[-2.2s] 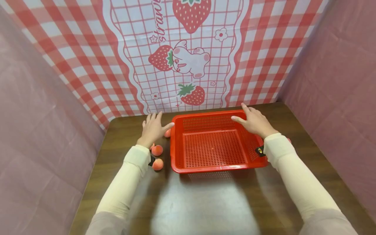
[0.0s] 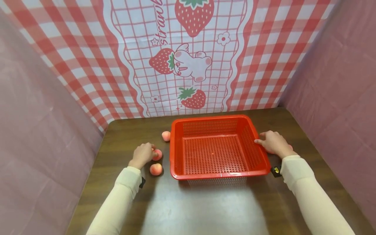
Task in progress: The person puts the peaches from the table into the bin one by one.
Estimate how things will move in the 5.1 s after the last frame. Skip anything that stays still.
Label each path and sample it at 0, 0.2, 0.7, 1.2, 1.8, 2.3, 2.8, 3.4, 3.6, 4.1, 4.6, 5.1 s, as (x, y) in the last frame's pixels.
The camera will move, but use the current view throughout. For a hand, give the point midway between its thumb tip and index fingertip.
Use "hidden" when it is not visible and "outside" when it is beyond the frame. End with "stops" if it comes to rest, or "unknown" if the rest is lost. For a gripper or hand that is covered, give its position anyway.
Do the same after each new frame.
pink-orange peach: (157, 155) (157, 155) (158, 155) (159, 155) (159, 155) (160, 150) (159, 138) (164, 129) (168, 126) (177, 120) (187, 124) (192, 129)
left hand: (161, 151) (161, 151) (163, 151) (164, 154) (164, 156) (164, 150) (165, 138) (168, 128) (172, 125) (181, 120) (190, 123) (191, 128)

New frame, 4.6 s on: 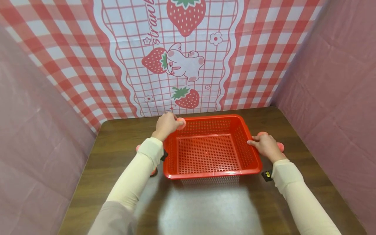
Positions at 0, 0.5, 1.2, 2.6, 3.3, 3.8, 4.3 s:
pink-orange peach: (180, 123) (185, 129) (186, 138) (184, 141) stops
left hand: (184, 123) (184, 128) (191, 136) (188, 136) (187, 131) (179, 126) (166, 126)

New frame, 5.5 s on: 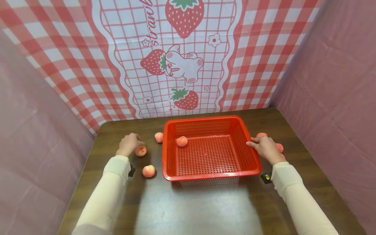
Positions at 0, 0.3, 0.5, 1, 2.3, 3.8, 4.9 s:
left hand: (146, 141) (144, 146) (143, 149) (143, 149) (143, 149) (144, 150) (145, 143)

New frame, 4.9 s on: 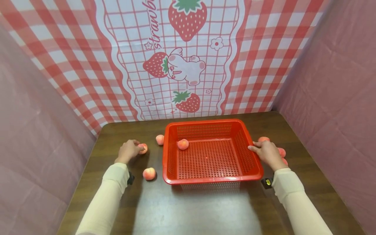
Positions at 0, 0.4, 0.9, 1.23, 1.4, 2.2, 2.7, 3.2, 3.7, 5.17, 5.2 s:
pink peach with dark stem dimple: (142, 149) (141, 145) (143, 140) (145, 136) (145, 135) (147, 130) (151, 126) (156, 122) (163, 119) (179, 119) (179, 119)
left hand: (146, 145) (145, 142) (146, 136) (148, 133) (148, 133) (149, 128) (155, 123) (159, 120) (166, 116) (182, 117) (182, 117)

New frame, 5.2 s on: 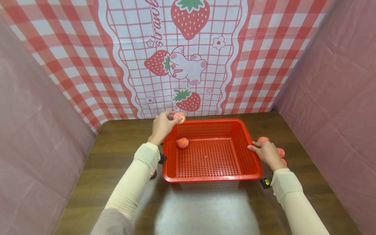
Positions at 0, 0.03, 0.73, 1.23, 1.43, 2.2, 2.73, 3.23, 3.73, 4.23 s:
pink peach with dark stem dimple: (179, 118) (179, 118) (187, 123) (191, 126) (193, 130) (195, 137) stops
left hand: (182, 115) (182, 116) (189, 121) (194, 125) (196, 127) (198, 135) (202, 139) (200, 139) (199, 137) (197, 132)

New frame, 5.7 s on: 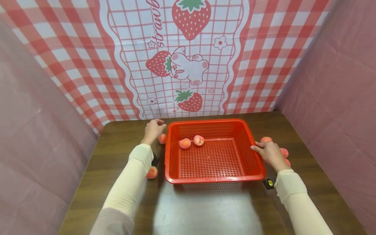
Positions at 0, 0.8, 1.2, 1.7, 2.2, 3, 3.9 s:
pale pink peach: (162, 139) (162, 139) (163, 139) (162, 139) (162, 139) (158, 131) (162, 121)
left hand: (169, 123) (167, 133) (167, 136) (167, 136) (166, 137) (162, 129) (166, 119)

